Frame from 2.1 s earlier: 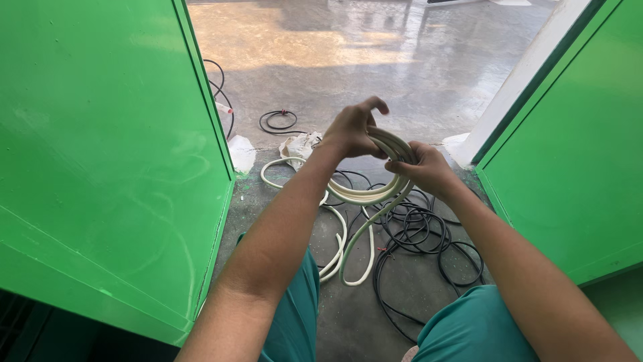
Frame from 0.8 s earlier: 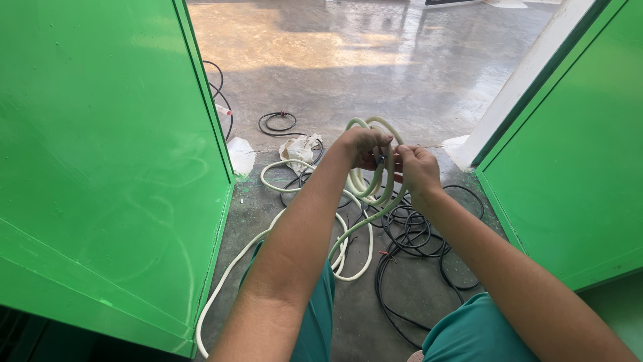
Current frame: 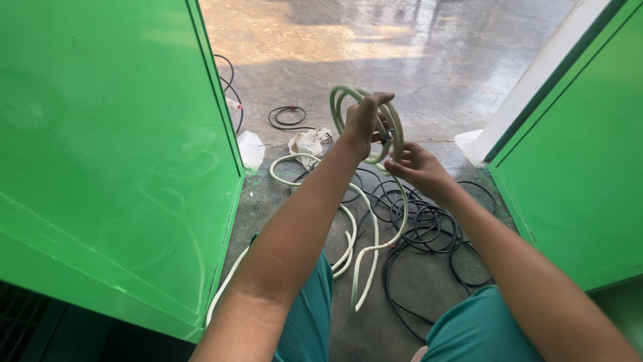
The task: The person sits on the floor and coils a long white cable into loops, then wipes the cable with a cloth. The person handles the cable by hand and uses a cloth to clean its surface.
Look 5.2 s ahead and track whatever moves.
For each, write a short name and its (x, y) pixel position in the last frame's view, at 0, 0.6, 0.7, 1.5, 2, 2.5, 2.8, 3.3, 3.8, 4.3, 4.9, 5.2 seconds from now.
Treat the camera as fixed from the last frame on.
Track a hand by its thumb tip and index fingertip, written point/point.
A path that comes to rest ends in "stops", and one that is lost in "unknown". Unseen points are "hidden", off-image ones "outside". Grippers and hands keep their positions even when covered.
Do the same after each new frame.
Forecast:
long white cable: (370, 129) (350, 138) (356, 139) (386, 96) (415, 120) (394, 158) (388, 169) (390, 161) (387, 161) (350, 139) (364, 158) (371, 162)
left hand: (386, 98)/(386, 111) (340, 97)/(345, 98) (346, 96)/(349, 96) (346, 58)/(356, 80) (395, 67)/(370, 114) (414, 112)/(391, 150) (404, 119)/(388, 154) (400, 125)/(397, 158) (417, 126)/(414, 138) (366, 100)/(366, 112) (366, 110)/(379, 134) (377, 108)/(388, 131)
right hand: (389, 165)/(394, 150) (470, 151)/(469, 155) (468, 156)/(496, 154) (451, 122)/(434, 139) (514, 143)/(478, 156) (448, 127)/(450, 132) (431, 153)/(431, 139) (409, 157)/(451, 118) (385, 182)/(401, 161) (390, 172)/(397, 163) (424, 134)/(417, 165) (419, 130)/(413, 162)

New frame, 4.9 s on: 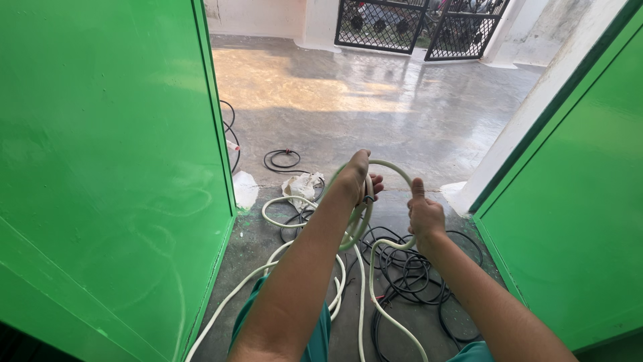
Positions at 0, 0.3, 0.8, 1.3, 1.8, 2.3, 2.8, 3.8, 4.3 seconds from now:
long white cable: (362, 199) (368, 203) (349, 195) (337, 189) (400, 176) (380, 190) (381, 198) (365, 146) (376, 136)
left hand: (365, 154)/(377, 177) (376, 153)/(385, 175) (341, 156)/(349, 162) (333, 147)/(332, 155) (387, 153)/(370, 159) (357, 184)/(344, 175) (361, 188)/(344, 130) (328, 148)/(341, 161) (339, 147)/(345, 160)
right hand: (419, 180)/(413, 208) (414, 175)/(409, 205) (362, 195)/(366, 211) (338, 230)/(347, 224) (418, 188)/(414, 190) (397, 184)/(403, 206) (395, 187)/(399, 195) (350, 251)/(355, 250) (415, 194)/(408, 210)

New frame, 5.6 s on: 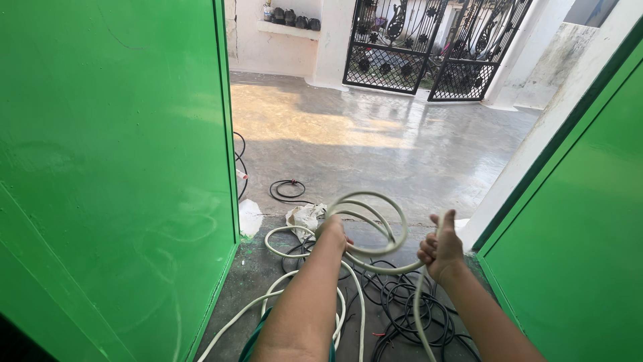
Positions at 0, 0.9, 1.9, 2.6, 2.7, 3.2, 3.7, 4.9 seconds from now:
long white cable: (368, 225) (359, 202) (376, 234) (379, 270) (382, 273) (389, 271) (385, 276) (390, 258)
left hand: (336, 219)/(343, 227) (323, 194)/(333, 198) (362, 192)/(343, 204) (390, 246)/(370, 240) (389, 248)/(371, 242) (393, 252)/(378, 234) (392, 255)/(381, 241) (387, 243)/(376, 225)
right hand: (457, 213)/(427, 219) (499, 249)/(477, 254) (506, 227)/(486, 232) (400, 254)/(409, 233) (405, 250)/(407, 234) (411, 252)/(404, 240) (396, 262)/(397, 240) (413, 241)/(440, 213)

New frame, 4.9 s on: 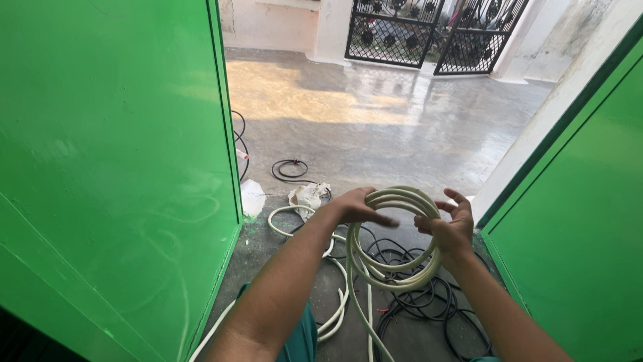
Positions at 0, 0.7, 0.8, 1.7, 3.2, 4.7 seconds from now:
long white cable: (394, 237) (409, 204) (409, 207) (390, 146) (368, 161) (376, 208)
left hand: (391, 222)/(380, 205) (403, 176)/(391, 171) (403, 182)/(389, 175) (354, 135)/(355, 152) (340, 145)/(337, 155) (371, 198)/(367, 190)
right hand: (417, 219)/(445, 192) (422, 214)/(428, 202) (424, 213)/(427, 201) (421, 201)/(389, 234) (463, 210)/(447, 214) (390, 203)/(415, 180)

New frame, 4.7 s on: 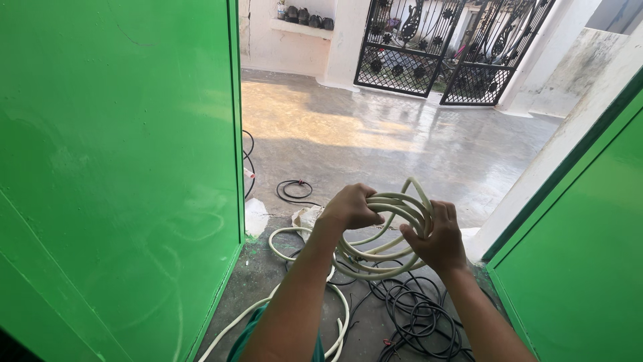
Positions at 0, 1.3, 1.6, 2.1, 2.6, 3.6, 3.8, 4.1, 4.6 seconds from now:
long white cable: (386, 231) (388, 222) (377, 222) (371, 163) (349, 148) (380, 182) (381, 169) (375, 195) (377, 190)
left hand: (381, 221)/(377, 212) (371, 217)/(374, 201) (367, 188)/(362, 193) (337, 167)/(332, 172) (319, 162)/(320, 184) (348, 177)/(350, 194) (349, 172)/(351, 180) (347, 175)/(348, 197) (339, 169)/(344, 190)
right hand: (400, 227)/(426, 205) (391, 237)/(400, 214) (407, 217)/(420, 187) (423, 200)/(370, 217) (457, 223)/(415, 232) (596, 187)/(603, 161) (582, 155)/(572, 138) (503, 262)/(487, 266) (567, 202)/(522, 186)

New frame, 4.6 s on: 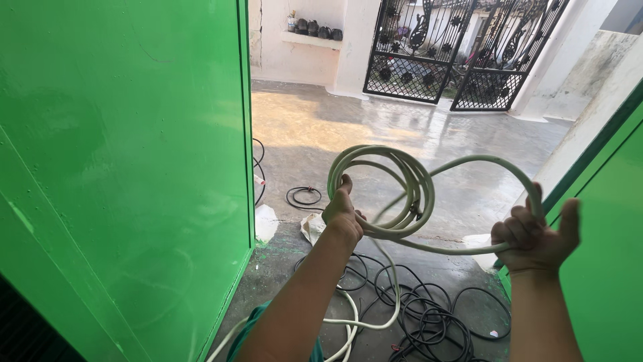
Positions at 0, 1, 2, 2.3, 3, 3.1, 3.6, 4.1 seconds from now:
long white cable: (382, 193) (355, 210) (358, 233) (363, 235) (377, 215) (378, 211) (368, 223) (444, 285)
left hand: (345, 173)/(350, 194) (341, 166)/(352, 173) (368, 190)/(380, 200) (369, 188)/(387, 204) (356, 176)/(369, 190) (351, 174)/(365, 185) (377, 176)/(380, 179) (398, 274)/(378, 255)
right hand: (571, 205)/(525, 189) (381, 232)/(391, 229) (389, 212)/(395, 219) (386, 220)/(394, 213) (387, 266)/(409, 222) (392, 253)/(408, 223) (399, 244)/(397, 229) (439, 246)/(447, 253)

